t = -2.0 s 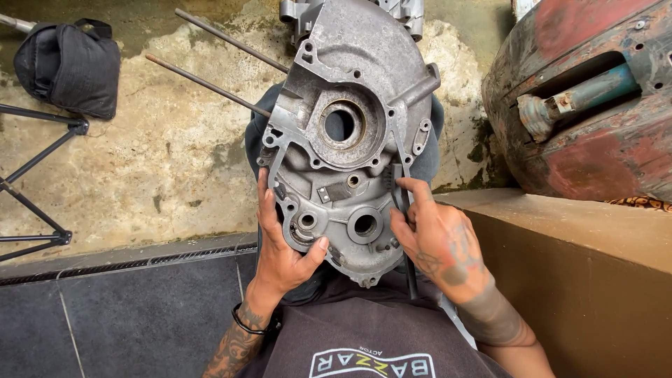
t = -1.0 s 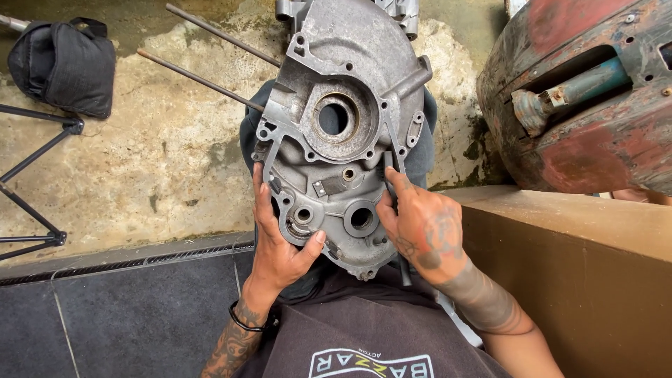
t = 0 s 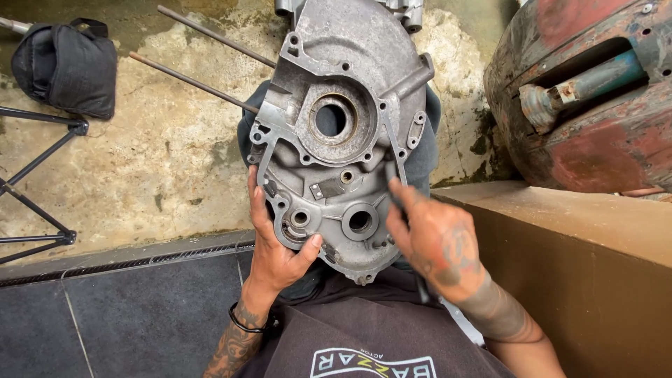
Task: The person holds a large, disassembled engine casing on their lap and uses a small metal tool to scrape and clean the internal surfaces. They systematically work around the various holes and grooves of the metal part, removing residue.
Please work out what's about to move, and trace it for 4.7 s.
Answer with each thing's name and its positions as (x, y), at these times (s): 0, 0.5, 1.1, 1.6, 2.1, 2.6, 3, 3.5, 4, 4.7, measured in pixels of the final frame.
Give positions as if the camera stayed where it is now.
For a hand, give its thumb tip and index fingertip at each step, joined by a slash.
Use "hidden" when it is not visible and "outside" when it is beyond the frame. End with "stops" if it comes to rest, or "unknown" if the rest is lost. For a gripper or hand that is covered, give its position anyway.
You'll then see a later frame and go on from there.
small black wire brush: (405, 226) (394, 241) (401, 191) (399, 190) (400, 186) (357, 191) (362, 188) (364, 193) (359, 206) (341, 216)
left hand: (320, 233)/(255, 183) (320, 232)/(257, 181) (320, 231)/(255, 179) (319, 231)/(257, 182) (320, 235)/(256, 187) (318, 236)/(254, 188) (318, 234)/(255, 185) (318, 236)/(254, 188) (322, 237)/(257, 188) (319, 240)/(261, 197)
right hand: (394, 207)/(390, 189) (378, 216)/(373, 198) (382, 190)/(360, 173) (388, 192)/(365, 177) (382, 186)/(358, 174) (337, 195)/(319, 183) (339, 190)/(325, 182) (339, 191)/(325, 184) (337, 209)/(317, 187) (316, 212)/(306, 188)

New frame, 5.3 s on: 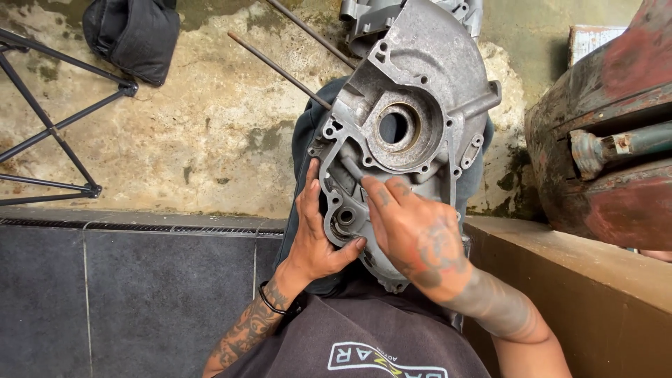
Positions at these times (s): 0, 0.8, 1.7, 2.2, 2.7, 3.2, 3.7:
small black wire brush: (395, 213) (362, 212) (366, 216) (384, 219) (372, 208) (382, 215) (394, 241)
right hand: (372, 192)/(368, 178) (353, 201)/(347, 177) (359, 202)/(356, 182) (377, 199)/(370, 183) (367, 194)/(362, 186) (368, 204)/(360, 194) (379, 243)/(372, 210)

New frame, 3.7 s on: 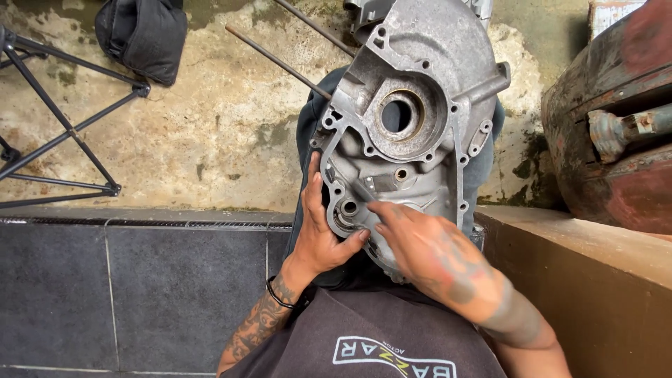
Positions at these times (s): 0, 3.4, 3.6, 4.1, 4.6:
small black wire brush: (397, 232) (481, 204) (463, 206) (466, 207) (532, 161)
right hand: (382, 234)/(374, 201) (445, 191)/(434, 194) (437, 197)/(430, 199) (428, 200)/(432, 197) (504, 151)/(506, 150)

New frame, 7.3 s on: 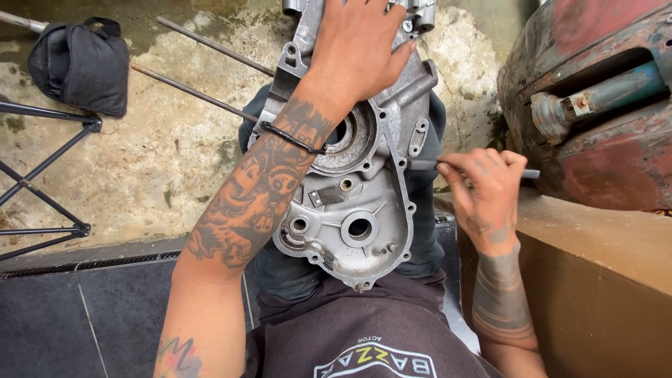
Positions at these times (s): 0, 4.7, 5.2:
small black wire brush: (470, 169) (456, 182) (464, 173)
right hand: (444, 158)/(446, 159) (419, 182)/(421, 177) (425, 170)/(425, 168)

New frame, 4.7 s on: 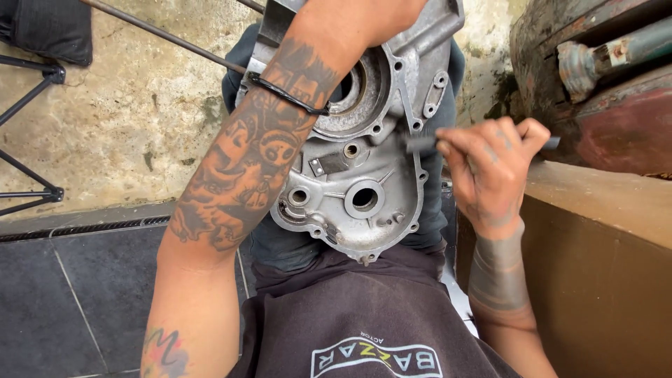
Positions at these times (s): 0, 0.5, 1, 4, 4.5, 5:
small black wire brush: (480, 143) (490, 133) (488, 110) (454, 213) (455, 227) (463, 215)
right hand: (438, 142)/(438, 137) (446, 129)/(445, 127) (439, 109)/(442, 107) (441, 209)/(423, 179) (437, 228)/(425, 196) (426, 233)/(439, 203)

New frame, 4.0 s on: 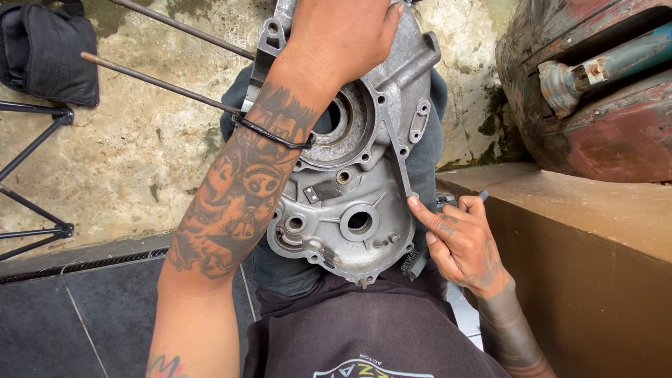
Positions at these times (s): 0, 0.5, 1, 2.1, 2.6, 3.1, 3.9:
small black wire brush: (446, 233) (449, 247) (456, 234) (483, 184) (500, 163) (461, 200) (408, 210)
right hand: (433, 230)/(414, 202) (431, 249)/(418, 217) (420, 254)/(432, 223) (417, 196)/(446, 186) (426, 177)/(454, 167) (443, 180)/(451, 163) (392, 194)/(396, 160)

